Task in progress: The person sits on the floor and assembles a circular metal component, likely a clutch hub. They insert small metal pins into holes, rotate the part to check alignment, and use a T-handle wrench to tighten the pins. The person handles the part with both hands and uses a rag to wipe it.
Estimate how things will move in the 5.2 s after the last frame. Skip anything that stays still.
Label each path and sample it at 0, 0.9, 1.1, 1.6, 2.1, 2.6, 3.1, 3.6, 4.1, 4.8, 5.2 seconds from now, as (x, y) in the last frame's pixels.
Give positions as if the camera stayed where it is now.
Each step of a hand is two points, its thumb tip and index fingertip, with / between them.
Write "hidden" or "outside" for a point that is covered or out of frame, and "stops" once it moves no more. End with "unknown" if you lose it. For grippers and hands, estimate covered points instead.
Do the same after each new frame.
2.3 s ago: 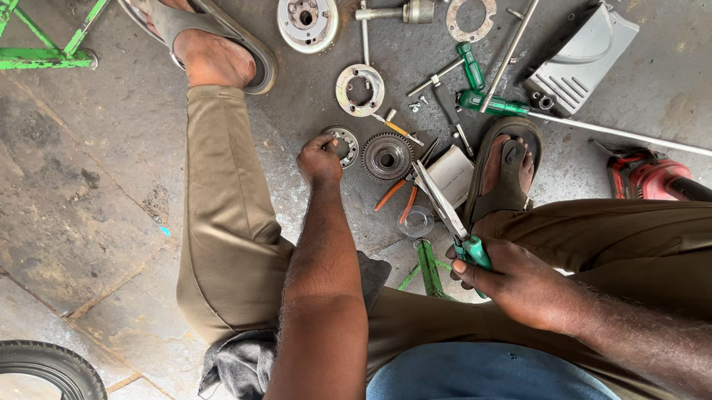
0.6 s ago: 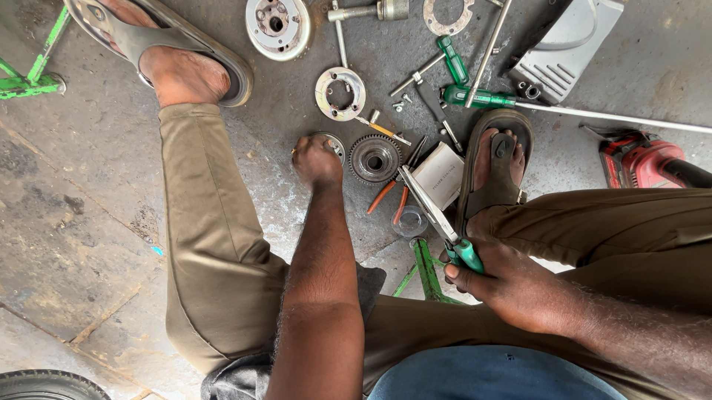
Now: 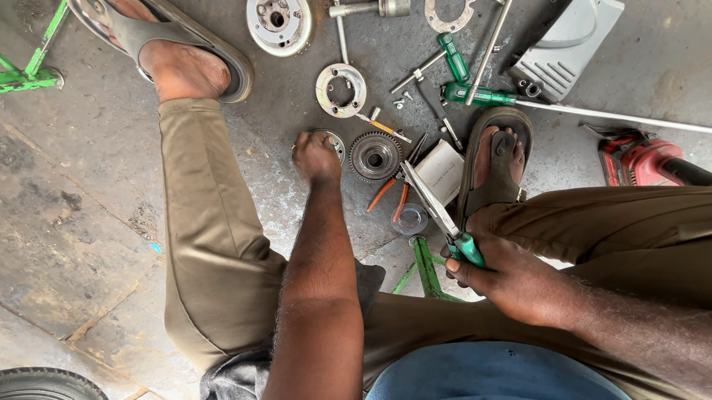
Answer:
metal starter clutch ring: (326, 148) (324, 148) (323, 147) (339, 101) (465, 227) (448, 324) (396, 303) (439, 277) (445, 276) (442, 267) (443, 278)
green-handled long-nose pliers: (451, 228) (451, 227) (449, 225) (470, 132) (594, 152) (560, 217) (534, 180) (564, 247) (551, 256) (587, 226) (539, 109)
left hand: (329, 135)/(326, 129) (354, 148)/(293, 135) (351, 147)/(292, 136) (371, 121)/(306, 92) (499, 278)/(432, 187) (341, 355)/(436, 252) (348, 321)/(403, 228) (402, 266)/(444, 216) (417, 262)/(452, 217) (388, 246)/(448, 212) (387, 256)/(457, 218)
right hand: (446, 267)/(472, 275) (443, 261)/(468, 276) (445, 262)/(467, 276) (458, 193)/(465, 182) (508, 232)/(514, 200) (510, 296)/(497, 248) (500, 238)/(494, 234) (490, 255)/(504, 236) (487, 249)/(492, 244) (502, 244)/(512, 227) (499, 167)/(503, 157)

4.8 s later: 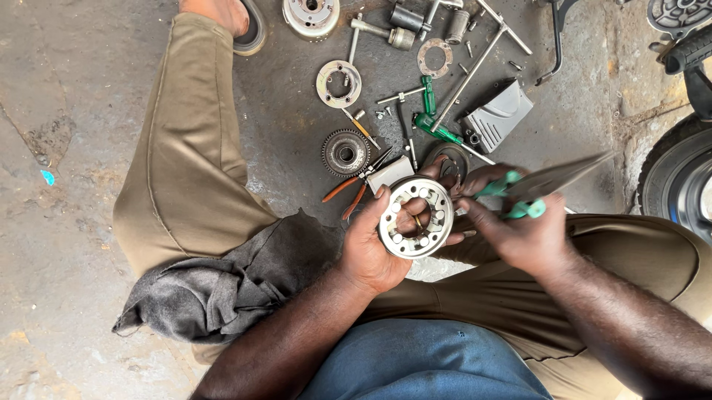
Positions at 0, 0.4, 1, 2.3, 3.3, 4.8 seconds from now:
metal starter clutch ring: (415, 218) (419, 220) (406, 217) (321, 156) (304, 133) (358, 188)
green-handled long-nose pliers: (528, 189) (493, 130) (403, 89) outside outside (384, 52)
left hand: (377, 188)/(427, 176) (380, 189)/(438, 175) (373, 196)/(423, 176) outside outside (334, 175)/(363, 163)
right hand: (465, 205)/(477, 188) (457, 169)/(461, 162) (381, 118)/(394, 112) (335, 7)/outside (325, 7)/outside (391, 82)/(402, 60)

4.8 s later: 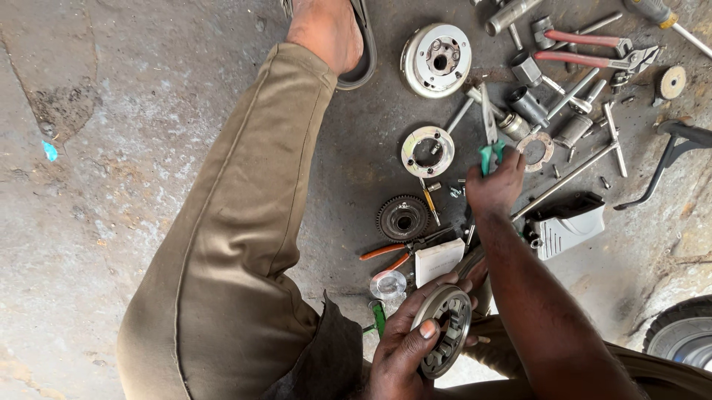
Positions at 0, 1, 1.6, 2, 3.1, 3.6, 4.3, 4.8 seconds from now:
metal starter clutch ring: (443, 331) (436, 329) (435, 326) (442, 325) outside outside outside outside
green-handled long-nose pliers: (492, 136) (472, 184) stops
metal flywheel rotor drum: (436, 61) (436, 61) (431, 58) (428, 59) outside outside outside outside
left hand: (428, 322)/(444, 281) (424, 316)/(440, 278) (424, 317)/(438, 276) (430, 320)/(447, 275) outside outside outside outside
right hand: (479, 161)/(500, 141) (458, 62)/(463, 68) (396, 97)/outside (394, 91)/outside outside outside outside outside

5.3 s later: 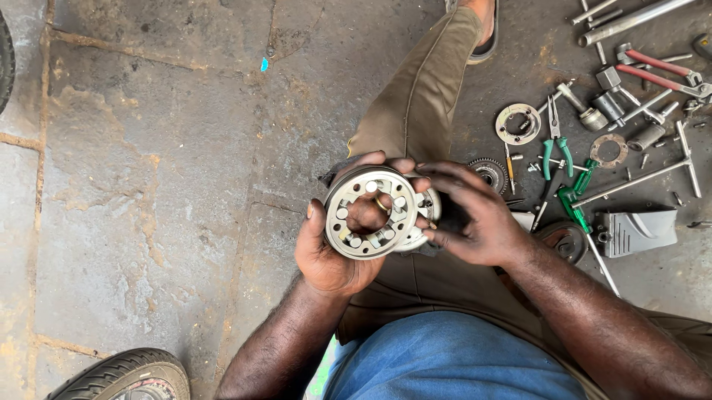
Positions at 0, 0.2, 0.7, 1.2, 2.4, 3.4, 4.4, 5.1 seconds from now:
metal starter clutch ring: (370, 212) (370, 212) (378, 221) (378, 223) (373, 207) (376, 211) (395, 226) (419, 235)
metal flywheel rotor drum: (421, 216) (422, 220) (420, 212) (412, 214) (402, 214) (400, 215) (406, 205) (406, 205)
left hand: (302, 202)/(377, 160) (304, 200)/(377, 153) (353, 239)/(392, 173) (352, 263)/(380, 171) (357, 252)/(358, 142) (360, 256)/(364, 152) (403, 272)/(401, 187) (424, 285)/(447, 195)
right hand: (422, 238)/(422, 182) (430, 218)/(432, 200) (456, 183)/(457, 174) (396, 255)/(398, 176) (394, 255)/(393, 178) (397, 253)/(394, 178) (455, 219)/(445, 228) (454, 238)/(445, 249)

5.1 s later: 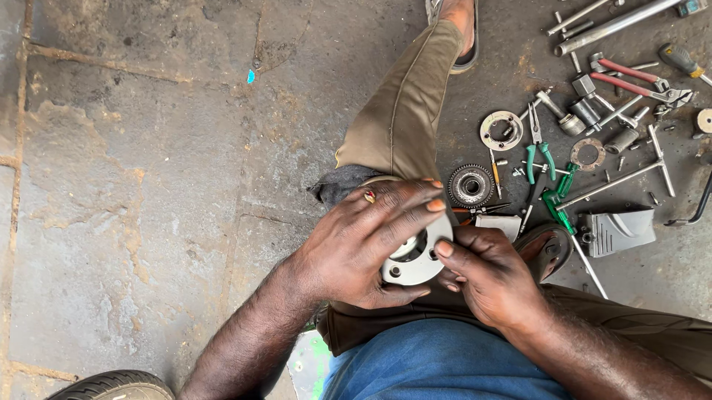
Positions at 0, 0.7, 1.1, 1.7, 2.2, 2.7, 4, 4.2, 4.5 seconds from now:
metal starter clutch ring: (412, 242) (396, 241) (391, 226) (392, 226) (390, 227) stops
left hand: (419, 292)/(438, 202) (403, 285)/(389, 205) (388, 270)/(394, 185) (385, 271)/(398, 191) (382, 272)/(395, 194) (387, 271)/(388, 185) (391, 272)/(378, 183) stops
right hand: (446, 245)/(437, 256) (434, 280)/(444, 258) (411, 276)/(421, 183) (405, 272)/(411, 188) (404, 273)/(411, 191) (406, 274)/(414, 189) (401, 271)/(407, 186) (402, 271)/(409, 188) (405, 266)/(406, 189)

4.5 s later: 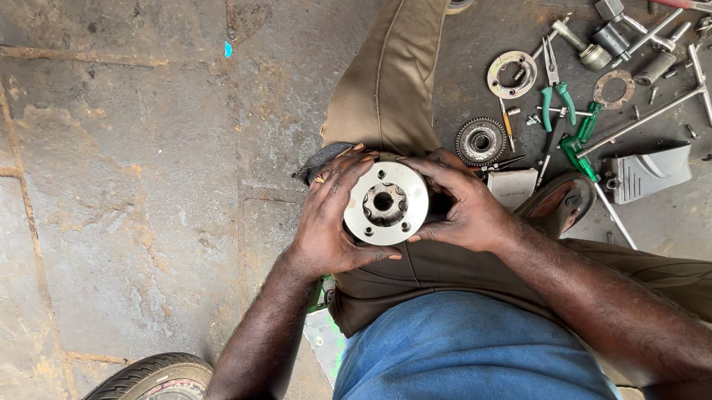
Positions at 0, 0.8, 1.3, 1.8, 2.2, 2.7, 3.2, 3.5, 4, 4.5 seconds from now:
metal starter clutch ring: (385, 203) (380, 202) (369, 205) (366, 208) (373, 222) (411, 287) (446, 297) (451, 295) (456, 306) (461, 331)
metal flywheel rotor drum: (385, 199) (387, 192) (381, 192) (377, 195) (384, 195) (410, 252) (435, 257) (442, 258) (461, 259) (473, 285)
left hand: (399, 255)/(370, 160) (398, 256)/(361, 160) (351, 178)/(333, 168) (353, 195)/(331, 180) (365, 214)/(338, 182) (401, 301)/(350, 244) (450, 306)/(422, 264) (448, 308)/(416, 262) (420, 283)/(380, 239) (435, 301)/(419, 238)
right hand: (411, 244)/(404, 161) (411, 244)/(406, 151) (404, 204)/(413, 203) (387, 216)/(397, 184) (391, 234)/(409, 182) (431, 262)/(436, 192) (456, 258)/(449, 187) (462, 254)/(461, 184) (485, 279)/(499, 219) (487, 336)/(483, 268)

